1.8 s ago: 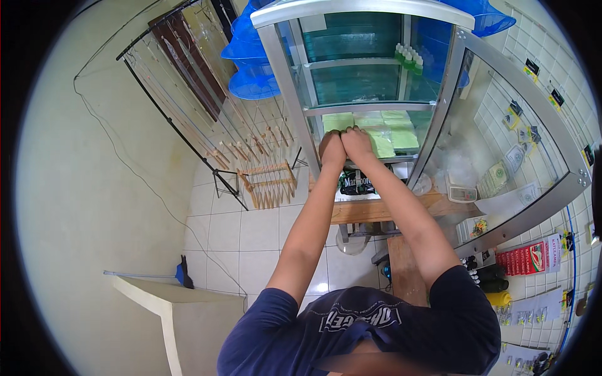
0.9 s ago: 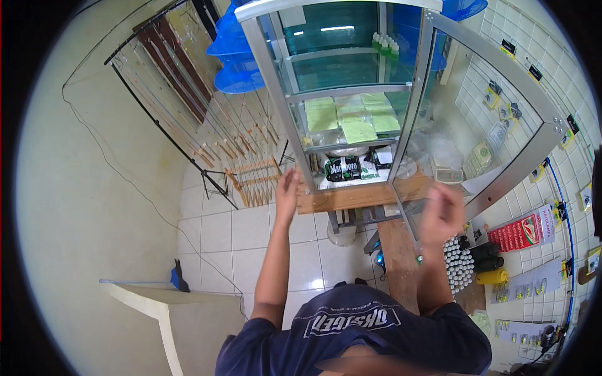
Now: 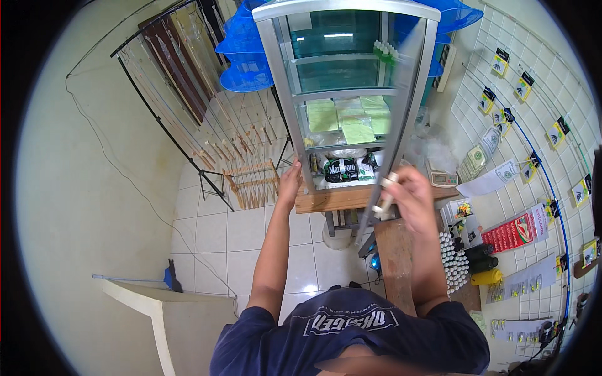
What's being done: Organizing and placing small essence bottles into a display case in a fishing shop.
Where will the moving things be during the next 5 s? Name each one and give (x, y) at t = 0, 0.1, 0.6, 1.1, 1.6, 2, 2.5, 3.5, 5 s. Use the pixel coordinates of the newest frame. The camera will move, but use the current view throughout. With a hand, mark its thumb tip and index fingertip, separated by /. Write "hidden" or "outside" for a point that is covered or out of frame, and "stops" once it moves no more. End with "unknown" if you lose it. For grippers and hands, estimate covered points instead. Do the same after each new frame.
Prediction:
aluminium-framed glass cabinet door: (397, 136) (377, 119) (348, 104) stops
light green packet: hidden hidden hidden hidden hidden hidden (469, 335) (466, 333) (446, 339)
left hand: (297, 164)/(297, 161) (298, 163)/(298, 161) (298, 164)/(297, 164) (304, 166)/(301, 161) (331, 191)/(337, 188) (407, 216)/(409, 214) (463, 285)/(461, 284) (465, 325)/(460, 324) (445, 337)/(448, 333)
right hand: (390, 186)/(392, 183) (354, 171)/(358, 168) (293, 119)/(302, 118) (293, 115)/(303, 114) (383, 194)/(385, 192) (455, 266)/(457, 266) (458, 346)/(459, 346) (464, 341)/(472, 338) (442, 345)/(442, 343)

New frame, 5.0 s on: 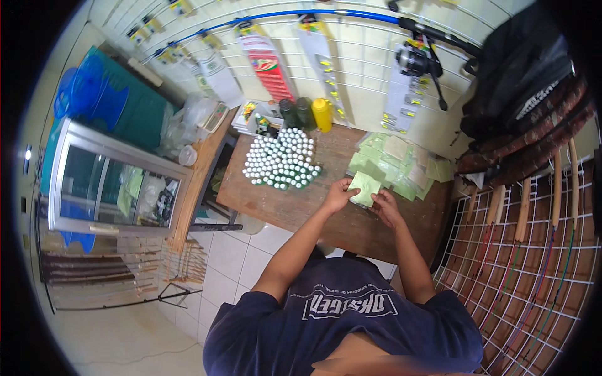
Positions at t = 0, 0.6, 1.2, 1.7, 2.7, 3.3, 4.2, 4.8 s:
aluminium-framed glass cabinet door: (118, 186) (118, 186) (118, 186) (118, 186) (112, 190) (129, 148) (146, 115) (127, 120)
light green packet: (364, 189) (273, 190) (198, 230) (177, 242) (165, 252) (159, 255) (160, 247) (165, 232)
left hand: (359, 190)/(359, 184) (272, 194)/(271, 189) (203, 233)/(195, 228) (186, 244)/(179, 240) (174, 254)/(168, 252) (170, 256)/(163, 254) (172, 249)/(165, 246) (175, 235)/(168, 231)
right hand: (373, 195)/(374, 193) (291, 193)/(293, 182) (214, 227)/(211, 215) (188, 234)/(183, 224) (117, 231)/(120, 226) (169, 177)/(169, 179) (196, 110)/(194, 112) (181, 217)/(186, 215)

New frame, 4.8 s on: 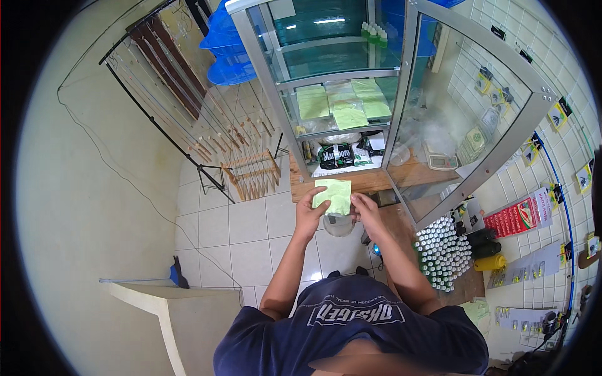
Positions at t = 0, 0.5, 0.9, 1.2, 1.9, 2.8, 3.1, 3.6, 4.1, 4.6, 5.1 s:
aluminium-framed glass cabinet door: (461, 115) (461, 115) (461, 115) (461, 115) (461, 115) (456, 117) (379, 106) (337, 93) (344, 87) (337, 90) (337, 90)
light green packet: (333, 196) (331, 119) (319, 110) stops
left hand: (330, 203)/(326, 190) (320, 123)/(318, 112) (309, 113)/(306, 104) (314, 121)/(311, 114) (309, 173)/(305, 165) (304, 208)/(304, 204) (309, 215)/(310, 210) (304, 220)/(304, 214) (307, 220)/(309, 215) (331, 222)/(333, 219) (398, 239)/(397, 236)
right hand: (352, 198)/(351, 196) (341, 121)/(343, 118) (327, 110)/(329, 104) (324, 122)/(322, 116) (376, 161)/(378, 155) (467, 199)/(460, 183) (359, 185)/(356, 179) (285, 123)/(295, 125) (290, 128)/(298, 124) (393, 194)/(397, 184) (467, 274)/(469, 270)

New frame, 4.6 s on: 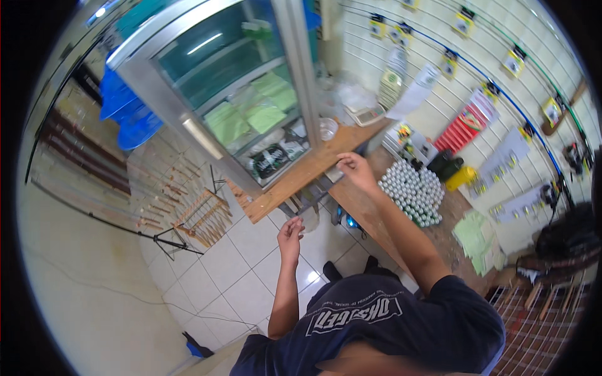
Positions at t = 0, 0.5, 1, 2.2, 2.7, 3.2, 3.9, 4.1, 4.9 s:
aluminium-framed glass cabinet door: (233, 102) (233, 102) (233, 102) (233, 102) (233, 102) (233, 102) (233, 102) (250, 93) (327, 87)
small green white-capped bottle: hidden hidden (424, 223) (429, 229) (416, 230) (344, 220) (250, 201) (249, 199) (252, 205)
left hand: (299, 222)/(299, 219) (367, 204)/(365, 201) (413, 220)/(412, 219) (417, 238)/(417, 232) (411, 237)/(411, 228) (343, 227)/(340, 219) (253, 210)/(245, 202) (252, 210)/(243, 200) (257, 211)/(249, 204)
right hand: (341, 167)/(340, 157) (447, 199)/(447, 195) (435, 223)/(436, 219) (429, 230)/(432, 229) (417, 232)/(420, 228) (345, 222)/(347, 216) (242, 170)/(242, 162) (216, 140)/(219, 133) (350, 167)/(344, 159)

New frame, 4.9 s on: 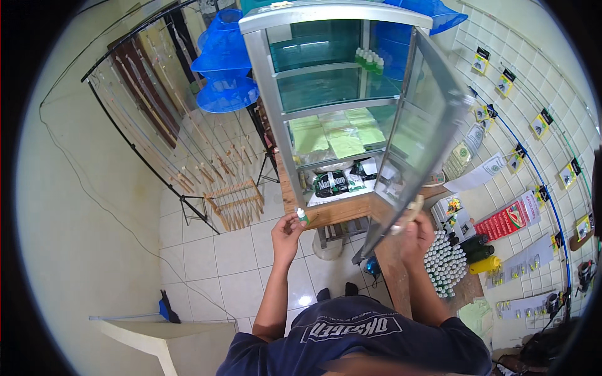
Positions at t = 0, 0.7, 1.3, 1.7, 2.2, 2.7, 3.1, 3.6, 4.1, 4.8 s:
aluminium-framed glass cabinet door: (420, 146) (460, 138) (470, 134) stops
small green white-capped bottle: (302, 216) (305, 220) (319, 218) (351, 174) (369, 47) (371, 65) stops
left hand: (304, 223)/(299, 214) (307, 228)/(302, 220) (319, 225)/(315, 216) (351, 183)/(346, 172) (368, 54)/(364, 46) (368, 72)/(365, 66) (367, 73)/(366, 69) (367, 71)/(368, 69) (364, 64)/(361, 61) (321, 234)/(319, 230)
right hand: (410, 222)/(407, 213) (483, 200)/(477, 190) (369, 225)/(370, 216) (359, 176)/(359, 167) (374, 50)/(374, 46) (376, 67)/(377, 64) (379, 72)/(380, 68) (376, 72)/(377, 71) (375, 86)/(377, 84) (406, 237)/(407, 236)

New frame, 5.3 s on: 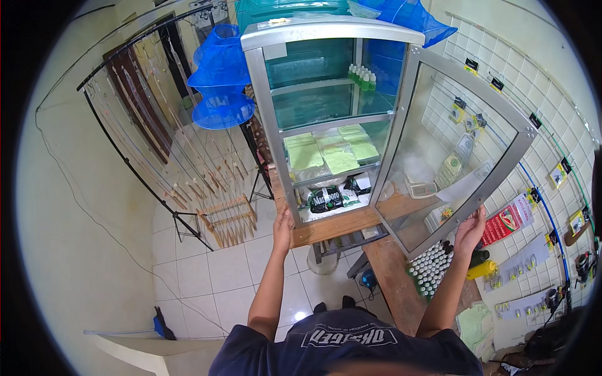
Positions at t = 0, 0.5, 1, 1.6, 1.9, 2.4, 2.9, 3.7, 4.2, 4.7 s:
aluminium-framed glass cabinet door: (451, 150) (422, 162) (347, 133) (335, 131) (326, 127) stops
small green white-capped bottle: hidden hidden hidden hidden hidden (449, 301) (449, 301) (449, 301) (449, 313) (427, 304)
left hand: (288, 212)/(285, 207) (290, 213)/(289, 208) (289, 213)/(289, 207) (289, 216)/(287, 210) (291, 228)/(293, 222) (361, 255)/(361, 255) (421, 299)/(420, 298) (426, 317)/(429, 307) (419, 317)/(421, 312) (401, 306)/(403, 300)
right hand: (482, 212)/(477, 203) (423, 232)/(413, 223) (305, 183)/(304, 184) (291, 168)/(295, 168) (316, 197)/(317, 193) (437, 253)/(437, 250) (444, 302)/(446, 300) (435, 302)/(439, 298) (436, 312)/(439, 310) (415, 302)/(419, 298)

